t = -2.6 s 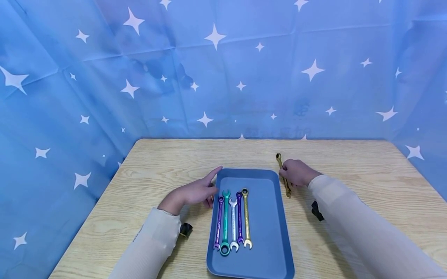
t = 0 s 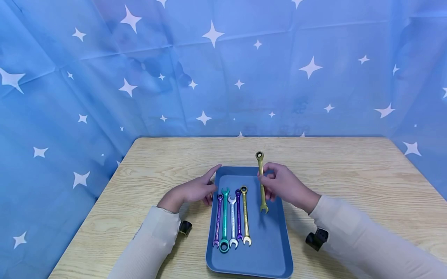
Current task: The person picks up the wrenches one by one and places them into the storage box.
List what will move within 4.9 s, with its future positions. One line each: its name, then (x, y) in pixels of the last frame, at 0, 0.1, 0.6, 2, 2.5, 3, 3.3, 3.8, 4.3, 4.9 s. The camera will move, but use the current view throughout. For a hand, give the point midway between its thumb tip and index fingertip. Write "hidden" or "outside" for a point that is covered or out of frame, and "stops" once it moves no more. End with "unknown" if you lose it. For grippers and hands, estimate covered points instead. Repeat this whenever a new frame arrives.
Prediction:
long gold combination wrench: (262, 182) (261, 184) (254, 191) (252, 203) (252, 206) stops
right hand: (265, 179) (265, 181) (259, 190) (256, 204) (258, 207) (258, 207) (258, 208) stops

